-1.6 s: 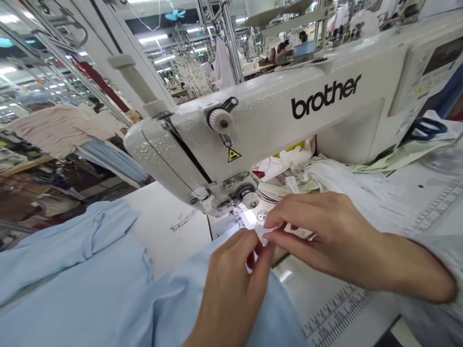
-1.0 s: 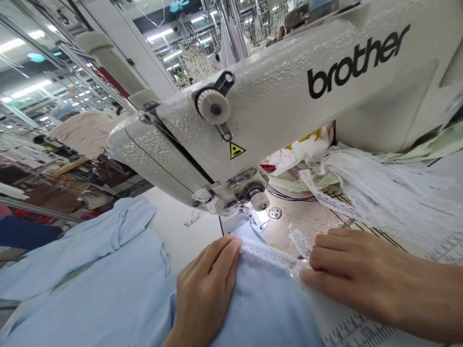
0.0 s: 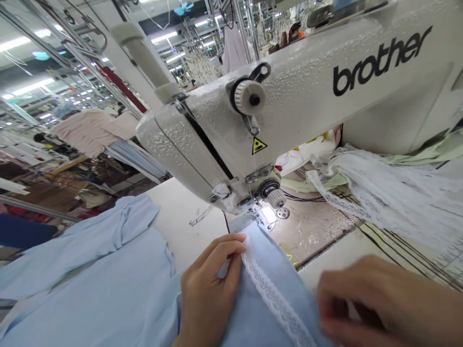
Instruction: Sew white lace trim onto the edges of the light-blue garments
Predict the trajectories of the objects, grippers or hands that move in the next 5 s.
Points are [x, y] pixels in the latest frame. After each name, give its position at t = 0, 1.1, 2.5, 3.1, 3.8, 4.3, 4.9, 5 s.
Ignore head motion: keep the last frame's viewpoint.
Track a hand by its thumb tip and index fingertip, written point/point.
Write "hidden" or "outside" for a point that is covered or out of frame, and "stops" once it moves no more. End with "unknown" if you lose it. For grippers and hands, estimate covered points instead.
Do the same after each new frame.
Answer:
light-blue garment: [253, 313] [251, 290] [262, 273] [264, 270] [263, 268] [265, 271] [257, 285] [258, 287]
white lace strip: [275, 301] [263, 283] [258, 257] [256, 258] [253, 257] [255, 256] [262, 269] [264, 270]
left hand: [237, 253]/[244, 255] [235, 254]/[245, 244] [250, 246]/[258, 235] [251, 247]/[260, 234] [249, 241]/[257, 226] [249, 244]/[259, 228] [255, 241]/[262, 236] [258, 241]/[265, 238]
right hand: [321, 307]/[334, 323] [276, 260]/[276, 248] [271, 257]/[271, 240] [271, 261]/[270, 240] [271, 256]/[269, 237] [272, 259]/[270, 242] [284, 272]/[277, 257] [285, 274]/[278, 255]

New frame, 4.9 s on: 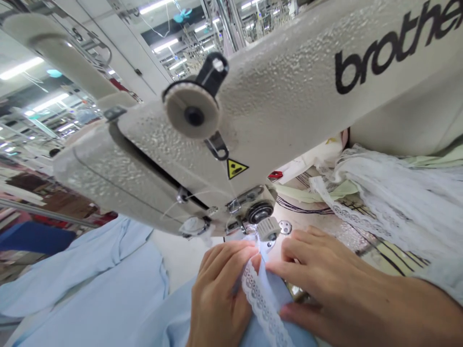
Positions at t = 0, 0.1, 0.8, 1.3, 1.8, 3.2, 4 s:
light-blue garment: [255, 326] [255, 329] [202, 303] [188, 310] [195, 300] [189, 296] [188, 300]
white lace strip: [260, 304] [263, 306] [270, 310] [263, 294] [268, 300] [266, 286] [263, 296]
left hand: [253, 266]/[261, 260] [256, 268]/[264, 262] [257, 300]/[271, 280] [254, 268]/[265, 257] [260, 285]/[272, 269] [252, 265]/[263, 256] [251, 284]/[263, 271]
right hand: [287, 307]/[278, 286] [289, 308]/[279, 283] [291, 310]/[290, 297] [279, 291]/[275, 274] [288, 296]/[289, 288] [281, 286]/[285, 280] [287, 293]/[287, 281]

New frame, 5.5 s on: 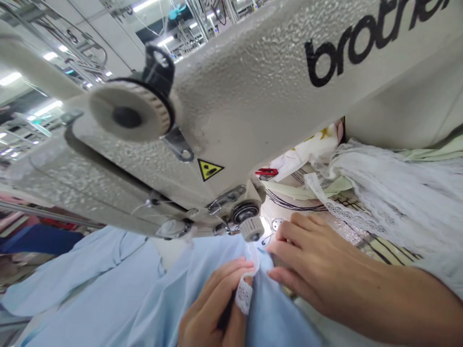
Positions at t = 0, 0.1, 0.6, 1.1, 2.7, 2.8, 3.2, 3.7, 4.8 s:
light-blue garment: [190, 289] [187, 293] [175, 299] [168, 317] [196, 286] [195, 286] [188, 290] [173, 300] [176, 299]
white lace strip: hidden [249, 287] [227, 281] [223, 282] hidden [247, 281] [253, 283] [246, 269] [251, 269]
right hand: [272, 270]/[280, 269] [268, 262]/[278, 264] [250, 269]/[248, 259] [244, 276]/[245, 265] [293, 287]/[274, 276] [294, 286]/[273, 276] [294, 288]/[277, 280] [284, 277]/[279, 284] [272, 291]/[267, 266]

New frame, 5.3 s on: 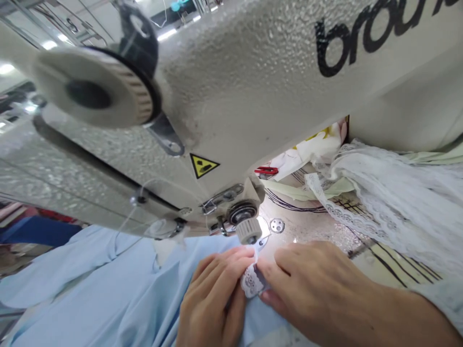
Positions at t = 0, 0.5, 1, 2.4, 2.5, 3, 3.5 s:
light-blue garment: [170, 294] [167, 297] [168, 301] [165, 302] [165, 303] [159, 302] [155, 308]
white lace strip: [252, 275] [248, 278] [252, 280] [255, 255] stops
left hand: [241, 279]/[254, 264] [242, 291]/[254, 277] [243, 288]/[258, 275] [244, 274]/[257, 264] [245, 275]/[258, 265] [243, 263]/[253, 256] [246, 267]/[258, 260]
right hand: [274, 290]/[267, 277] [275, 306]/[277, 298] [274, 291]/[272, 285] [295, 282]/[279, 291] [291, 285]/[275, 288] [287, 279]/[267, 266] [273, 279]/[277, 280]

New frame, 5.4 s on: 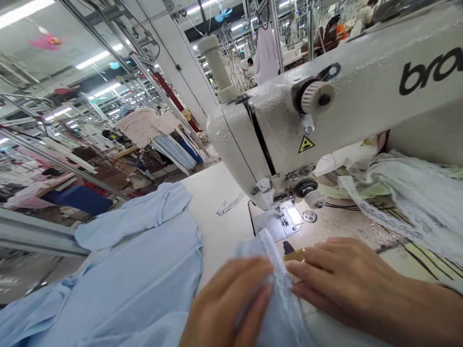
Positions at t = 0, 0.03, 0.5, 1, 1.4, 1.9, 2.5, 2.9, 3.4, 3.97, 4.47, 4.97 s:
light-blue garment: [268, 313] [269, 311] [290, 277] [292, 277] [285, 273] [272, 255] [277, 264] [271, 262] [250, 256] [217, 249] [215, 246] [210, 251]
white lace strip: [284, 287] [284, 286] [294, 256] [298, 267] [293, 256] [298, 258] [297, 255] [295, 246] [285, 226] [285, 226] [285, 224] [283, 221]
right hand: [298, 285]/[293, 277] [299, 285]/[293, 277] [297, 265]/[293, 254] [296, 256]/[291, 244] [295, 248]/[289, 240] [295, 260]/[295, 247] [296, 265]/[297, 244] [297, 264]/[300, 246] [298, 256]/[297, 241] [304, 254]/[298, 242] [297, 249]/[292, 235] [294, 251]/[294, 237]

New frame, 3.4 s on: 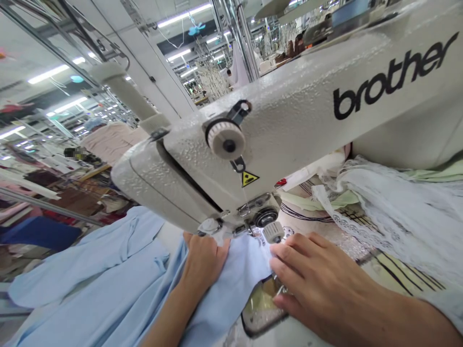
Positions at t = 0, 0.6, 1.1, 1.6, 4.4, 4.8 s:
light-blue garment: [224, 294] [179, 298] [177, 294] [171, 302] outside outside
white lace strip: [263, 249] [261, 252] [261, 250] [260, 245] outside hidden
left hand: [224, 234]/[216, 260] [253, 279]/[265, 270] [252, 258]/[265, 249] [246, 247]/[256, 241] unknown
right hand: [275, 288]/[275, 268] [279, 286]/[275, 270] [274, 280]/[269, 261] [271, 282]/[272, 263] outside outside

